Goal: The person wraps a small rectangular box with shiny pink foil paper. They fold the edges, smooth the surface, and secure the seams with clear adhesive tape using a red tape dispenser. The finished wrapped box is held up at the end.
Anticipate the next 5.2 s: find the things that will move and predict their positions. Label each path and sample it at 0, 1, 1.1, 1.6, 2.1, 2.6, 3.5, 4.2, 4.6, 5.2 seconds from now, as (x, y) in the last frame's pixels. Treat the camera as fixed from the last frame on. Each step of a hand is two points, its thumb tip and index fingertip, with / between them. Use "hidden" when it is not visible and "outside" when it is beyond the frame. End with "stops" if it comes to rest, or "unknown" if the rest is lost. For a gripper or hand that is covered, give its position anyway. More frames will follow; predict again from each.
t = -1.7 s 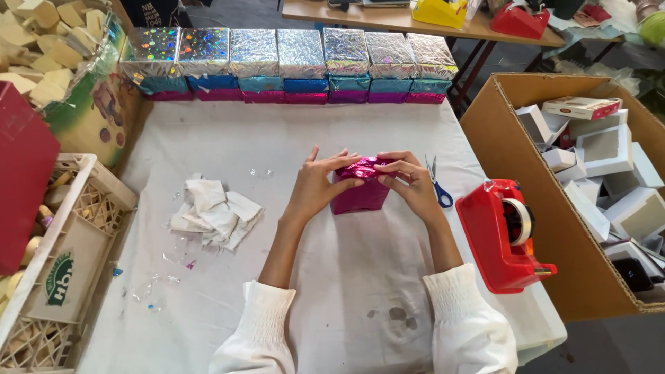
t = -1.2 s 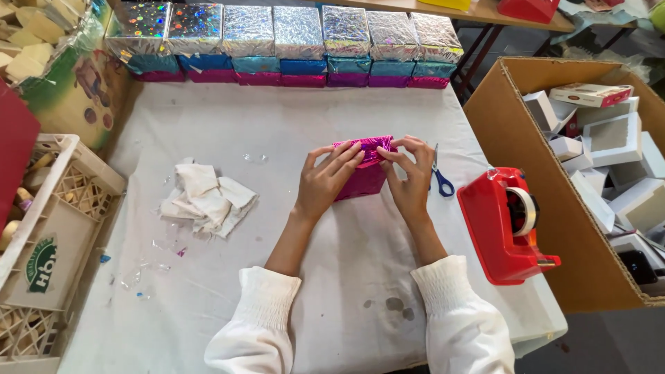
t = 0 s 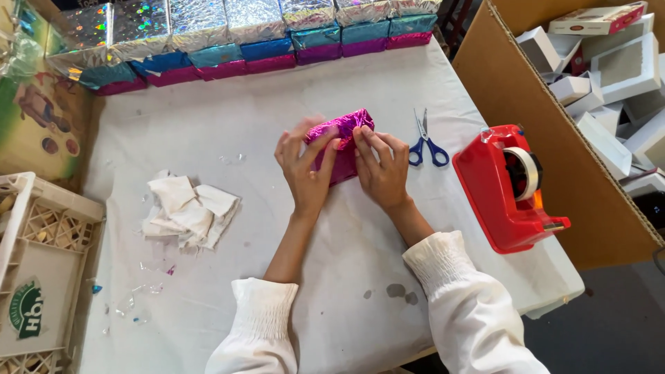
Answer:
piece of clear tape: hidden hidden hidden hidden hidden (543, 193) (558, 230) (544, 249) (552, 255) (415, 222)
left hand: (339, 143)/(333, 127) (340, 147)/(298, 129) (340, 147)/(299, 129) (339, 145)/(297, 128) (341, 147)/(302, 130) stops
right hand: (358, 148)/(356, 128) (348, 139)/(381, 104) (349, 139)/(376, 107) (414, 164)/(424, 152) (547, 202)/(545, 200) (558, 205)/(545, 203) (570, 235)/(588, 232) (551, 245)/(569, 251) (557, 255)/(576, 260) (415, 226)/(438, 233)

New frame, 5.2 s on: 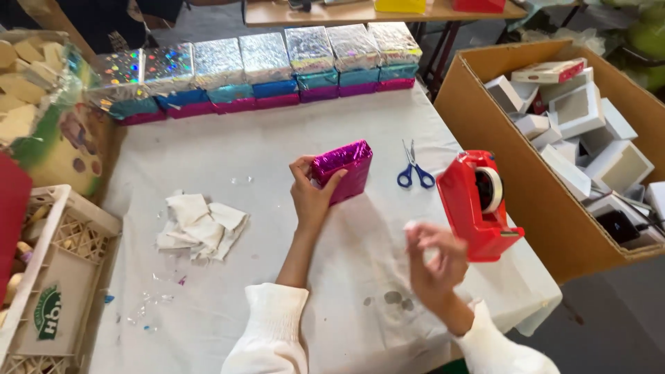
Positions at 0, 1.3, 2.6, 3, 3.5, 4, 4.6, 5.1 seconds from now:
right hand: (412, 229)/(432, 233) (345, 295)/(342, 306) (473, 270)/(556, 264) (487, 246)/(513, 224) (395, 302)/(365, 277) (456, 253)/(509, 238) (499, 236)/(563, 204) (361, 168)/(378, 160)

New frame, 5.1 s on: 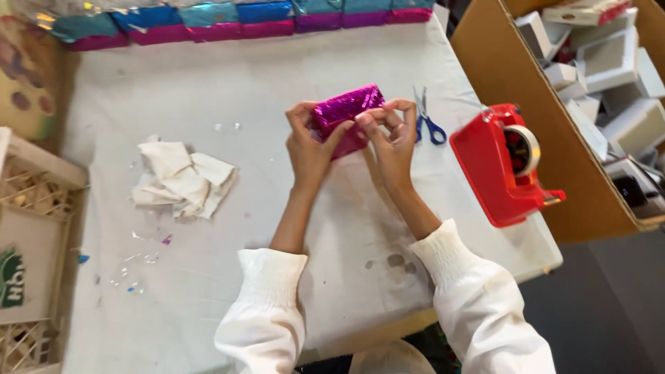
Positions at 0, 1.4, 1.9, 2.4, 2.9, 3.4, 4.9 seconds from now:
left hand: (350, 120)/(311, 106) (316, 93)/(319, 92) (335, 109)/(337, 97) (335, 108)/(330, 99) (334, 105)/(332, 100) (354, 107)/(356, 104) (347, 120)/(321, 76)
right hand: (364, 117)/(385, 108) (359, 137)/(342, 123) (353, 136)/(335, 126) (350, 137)/(328, 128) (358, 121)/(358, 111) (353, 122)/(370, 98) (361, 117)/(360, 122)

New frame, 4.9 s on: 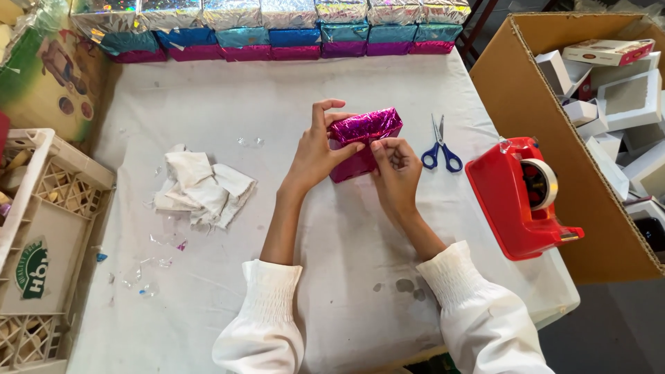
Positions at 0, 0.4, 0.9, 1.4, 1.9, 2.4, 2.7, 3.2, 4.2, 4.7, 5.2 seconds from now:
pink foil-wrapped box: (364, 142) (364, 144) (364, 144) (364, 145) (365, 146) (365, 146) (367, 150) (378, 122) (374, 132) (389, 114) (382, 115)
left hand: (362, 145)/(340, 104) (364, 148)/(345, 107) (361, 146)/(340, 106) (361, 148)/(338, 107) (364, 149)/(340, 107) (364, 148)/(340, 106) (361, 153)/(346, 112) (368, 158)/(395, 142) (343, 159)/(318, 125) (329, 110)/(293, 87) (365, 153)/(359, 144)
right hand: (376, 143)/(375, 147) (376, 140)/(378, 153) (380, 152)/(389, 166) (353, 181)/(349, 163) (341, 251)/(311, 240) (337, 251)/(322, 224) (416, 139)/(418, 128) (403, 147)/(396, 136) (382, 156)/(381, 145) (397, 154)/(393, 142) (387, 153)/(395, 137)

